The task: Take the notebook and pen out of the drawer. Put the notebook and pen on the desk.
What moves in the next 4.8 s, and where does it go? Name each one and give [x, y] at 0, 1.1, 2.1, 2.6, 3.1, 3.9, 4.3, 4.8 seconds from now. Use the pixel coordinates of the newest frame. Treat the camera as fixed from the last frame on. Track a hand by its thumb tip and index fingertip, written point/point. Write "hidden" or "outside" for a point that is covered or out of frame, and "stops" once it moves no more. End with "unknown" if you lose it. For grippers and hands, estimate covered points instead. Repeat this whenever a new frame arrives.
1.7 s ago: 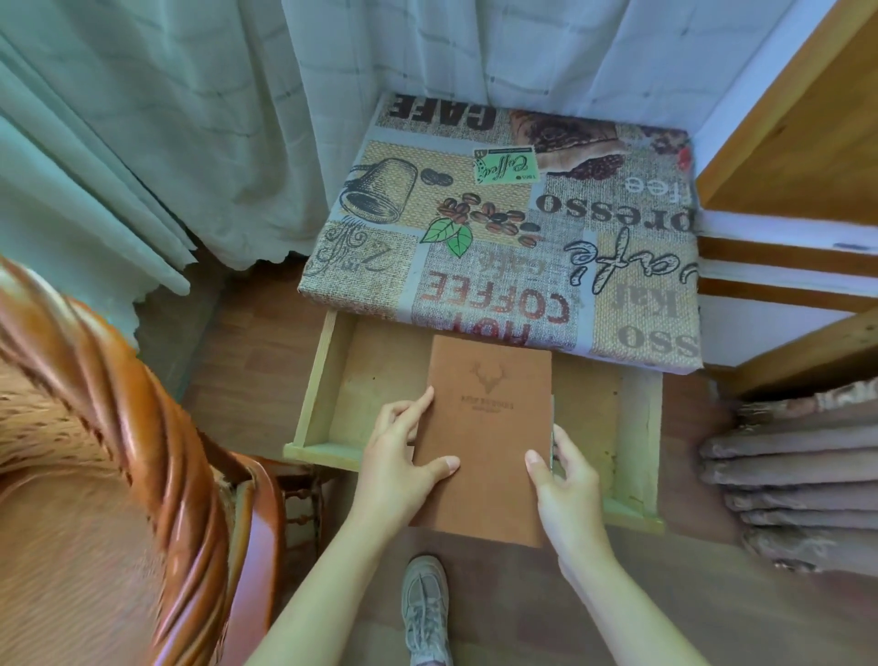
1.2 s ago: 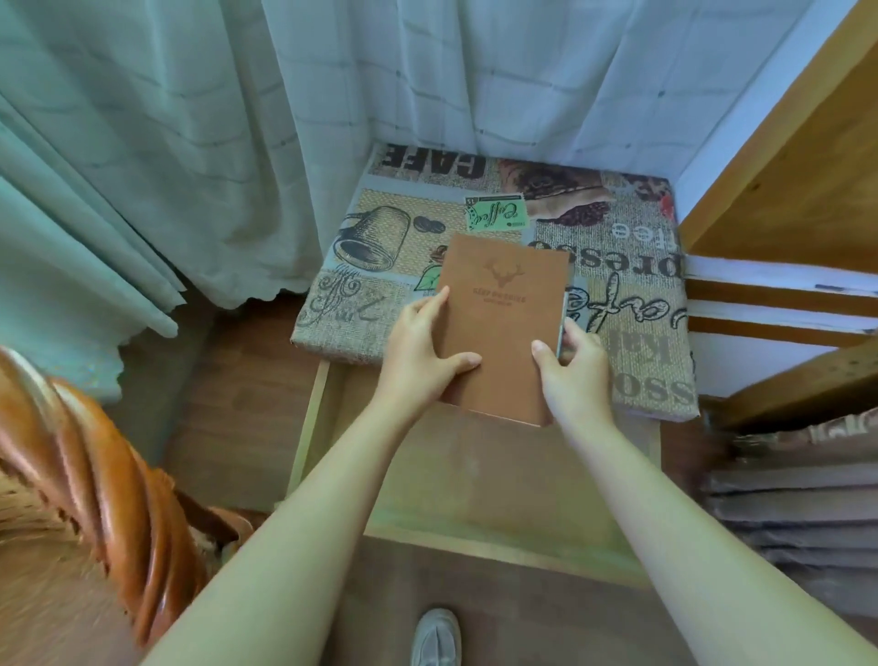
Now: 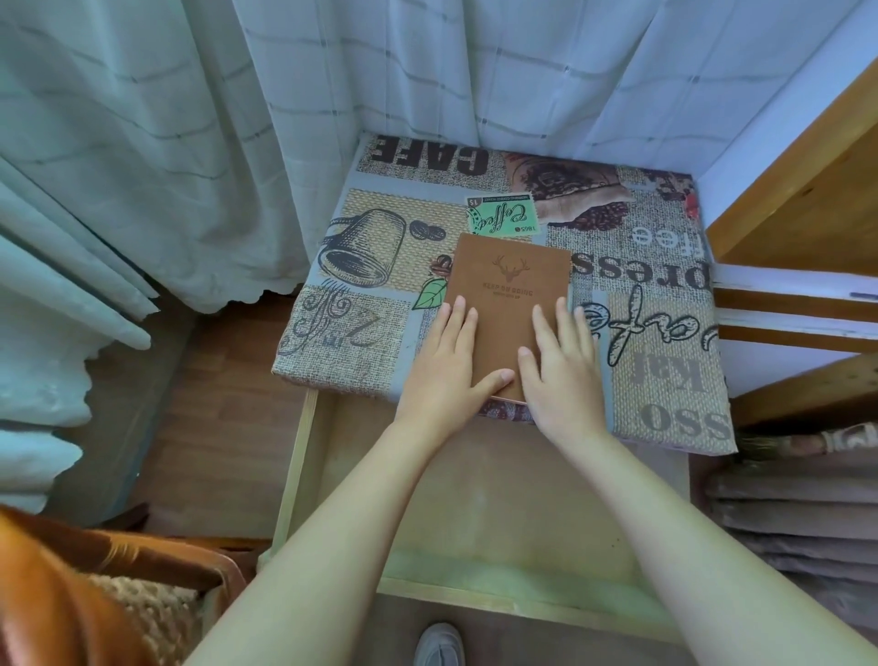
brown notebook with deer emblem: [508, 316] [506, 328] [503, 312] [511, 314] [510, 309] [468, 305] [527, 240] hidden
slim white pen: [571, 302] [571, 302] [571, 302] [571, 302] [571, 302] [554, 322] [636, 281] hidden
light wooden drawer: [487, 508] [483, 500] [499, 440] stops
left hand: [511, 365]/[468, 301] [517, 590]/[537, 555] [523, 389]/[538, 367] [514, 346]/[481, 290] [483, 321]/[459, 261] [438, 318]/[420, 256] [479, 262]/[465, 180] unknown
right hand: [526, 343]/[540, 301] [499, 403]/[505, 352] [542, 355]/[536, 335] [548, 354]/[555, 326] [545, 344]/[572, 312] [549, 329]/[562, 316] [630, 256]/[633, 234] unknown

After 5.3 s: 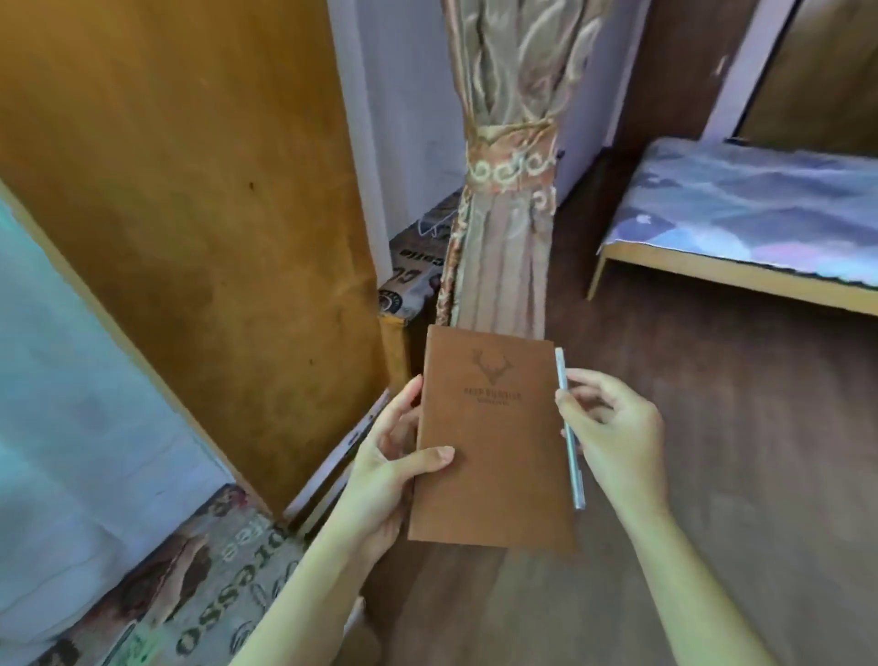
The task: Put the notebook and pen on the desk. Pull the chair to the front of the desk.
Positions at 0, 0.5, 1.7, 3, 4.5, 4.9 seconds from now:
brown notebook with deer emblem: [491, 437] outside outside outside outside outside
slim white pen: [569, 428] outside outside outside outside outside
left hand: [456, 455]/[425, 382] [837, 424]/[799, 357] outside outside outside unknown
right hand: [561, 397]/[559, 376] outside outside outside outside outside

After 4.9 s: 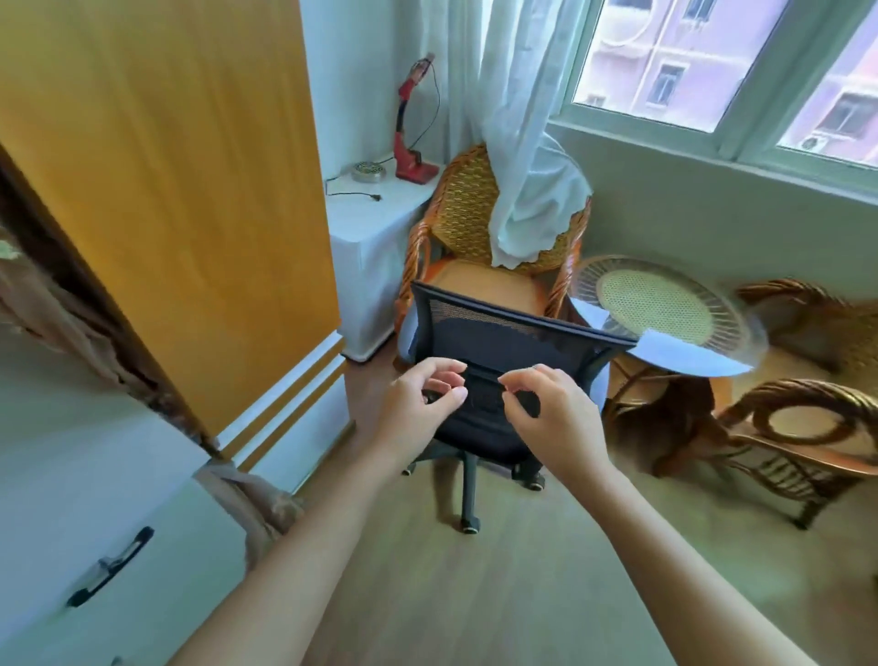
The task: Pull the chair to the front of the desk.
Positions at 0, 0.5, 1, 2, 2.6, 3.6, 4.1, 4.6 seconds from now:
black office chair: [494, 384] [503, 367] [509, 389] outside outside outside outside outside
left hand: [463, 392]/[467, 371] [506, 312]/[500, 305] [500, 356]/[500, 344] outside outside unknown
right hand: [509, 397]/[503, 384] [535, 320]/[536, 306] [554, 360]/[541, 342] outside outside unknown

